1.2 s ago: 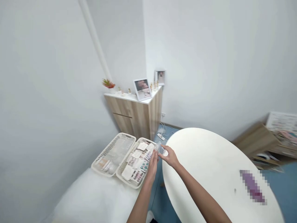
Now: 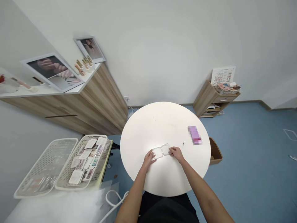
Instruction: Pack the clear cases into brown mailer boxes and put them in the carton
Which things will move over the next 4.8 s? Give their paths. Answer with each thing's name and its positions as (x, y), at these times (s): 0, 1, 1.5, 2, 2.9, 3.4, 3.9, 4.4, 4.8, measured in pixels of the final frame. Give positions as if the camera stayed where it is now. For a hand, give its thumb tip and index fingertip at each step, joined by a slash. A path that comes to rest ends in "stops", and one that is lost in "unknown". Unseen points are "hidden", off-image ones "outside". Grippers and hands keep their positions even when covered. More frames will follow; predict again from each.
clear hinged plastic case: (161, 151) (162, 153) (162, 153) (162, 153) (162, 153) (162, 151) (159, 154) (159, 153) (162, 142)
card of teal press-on nails: (95, 162) (95, 162) (91, 163) (87, 164) (157, 153) (158, 153) (159, 154) (159, 153) (162, 142)
left hand: (153, 150)/(153, 149) (95, 187)/(86, 180) (95, 188)/(87, 180) (96, 183)/(84, 178) (155, 160)/(153, 150) (156, 158)/(155, 149) (157, 161)/(154, 151) (158, 169)/(160, 158) (157, 158)/(159, 150)
right hand: (169, 148)/(169, 151) (92, 167)/(92, 163) (97, 168)/(95, 162) (90, 161)/(90, 160) (161, 152)/(162, 154) (170, 151)/(171, 149) (164, 157)/(160, 154) (165, 166)/(160, 158) (167, 154)/(163, 146)

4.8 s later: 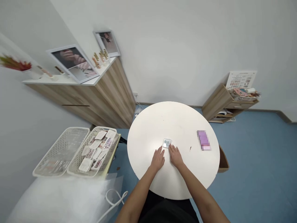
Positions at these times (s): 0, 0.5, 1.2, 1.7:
left hand: (162, 158)/(164, 151) (131, 186)/(133, 179) (100, 218)/(91, 210) (105, 217)/(92, 211)
right hand: (172, 155)/(168, 147) (164, 148)/(159, 143) (87, 207)/(80, 206) (70, 203)/(72, 206)

